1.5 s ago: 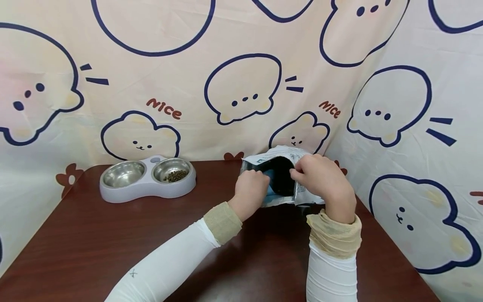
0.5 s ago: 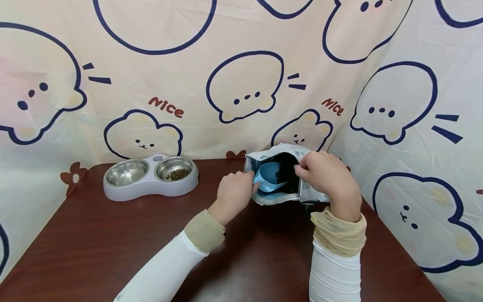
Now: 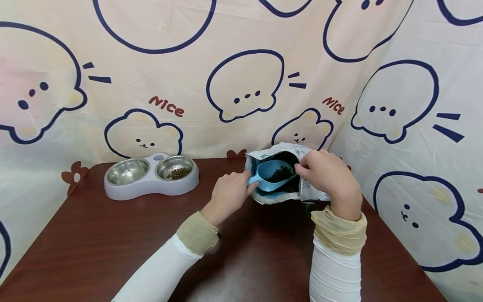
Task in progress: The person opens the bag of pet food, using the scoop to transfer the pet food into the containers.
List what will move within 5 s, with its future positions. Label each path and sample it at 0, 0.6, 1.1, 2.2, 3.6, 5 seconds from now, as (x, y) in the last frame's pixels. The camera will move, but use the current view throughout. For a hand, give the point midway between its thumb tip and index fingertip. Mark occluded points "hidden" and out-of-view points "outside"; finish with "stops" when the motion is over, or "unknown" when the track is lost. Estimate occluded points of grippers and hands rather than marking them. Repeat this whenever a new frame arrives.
blue plastic scoop: (272, 175) (265, 177) (251, 178) (182, 155) (162, 168) (162, 168)
left hand: (248, 186) (236, 190) (220, 190) (159, 165) (141, 174) (143, 169)

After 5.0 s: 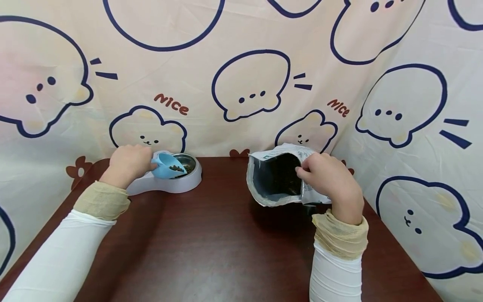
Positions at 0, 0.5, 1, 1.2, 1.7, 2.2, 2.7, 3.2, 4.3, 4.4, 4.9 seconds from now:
blue plastic scoop: (166, 165) (164, 164) (164, 162) (165, 161) (164, 157) (167, 157) (187, 157) (212, 165) (265, 177) (265, 176) (269, 176)
left hand: (147, 167) (146, 165) (144, 161) (143, 163) (145, 163) (141, 166) (160, 171) (181, 177) (239, 185) (240, 184) (252, 187)

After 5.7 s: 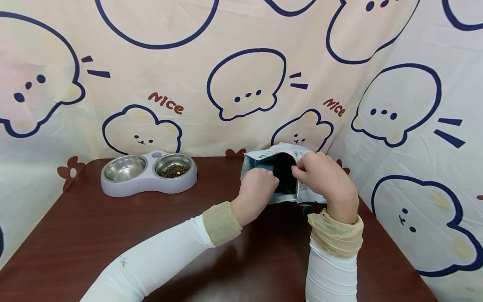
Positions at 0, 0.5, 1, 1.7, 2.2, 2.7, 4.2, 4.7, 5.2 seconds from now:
blue plastic scoop: (267, 169) (269, 168) (270, 174) (273, 182) (272, 182) (269, 178) (267, 175) (261, 179) (251, 178)
left hand: (258, 188) (263, 186) (264, 183) (259, 184) (259, 185) (256, 187) (242, 187) (232, 193) (219, 191)

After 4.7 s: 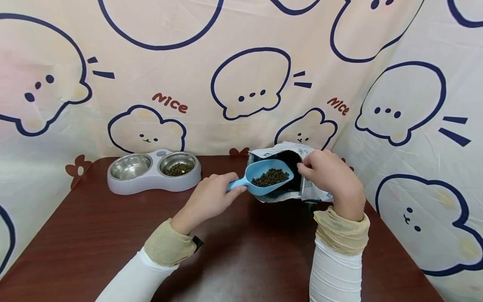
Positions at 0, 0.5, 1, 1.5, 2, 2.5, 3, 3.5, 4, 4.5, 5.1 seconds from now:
blue plastic scoop: (265, 177) (255, 177) (218, 155) (189, 149) (178, 148) (171, 155) (167, 160) stops
left hand: (236, 191) (224, 190) (192, 170) (167, 159) (156, 157) (150, 163) (147, 163) (148, 166) (151, 160) (153, 157) (151, 161)

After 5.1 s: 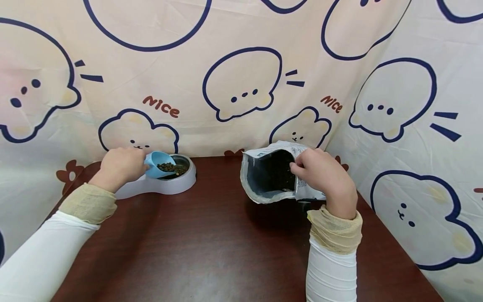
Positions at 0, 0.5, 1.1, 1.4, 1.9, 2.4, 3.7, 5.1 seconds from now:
blue plastic scoop: (158, 164) (159, 164) (161, 165) (161, 164) (160, 164) (159, 163) (155, 158) (219, 168)
left hand: (141, 165) (140, 167) (144, 168) (143, 167) (141, 166) (138, 164) (135, 164) (188, 177)
right hand: (293, 173) (293, 173) (294, 173) (294, 173) (295, 173) (295, 173) (294, 173) (279, 171)

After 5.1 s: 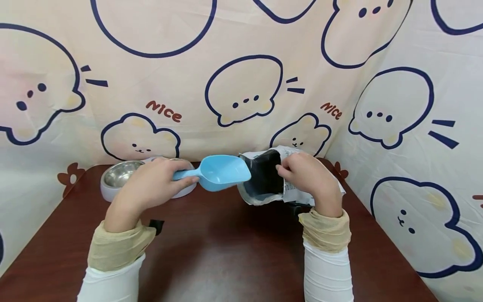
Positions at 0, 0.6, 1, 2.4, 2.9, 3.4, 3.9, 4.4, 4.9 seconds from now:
blue plastic scoop: (220, 172) (250, 181) (254, 180) (263, 182) (266, 183) (267, 185) (266, 187) (266, 186) (266, 183)
left hand: (190, 181) (225, 186) (232, 185) (243, 186) (251, 185) (253, 188) (253, 189) (251, 189) (249, 191)

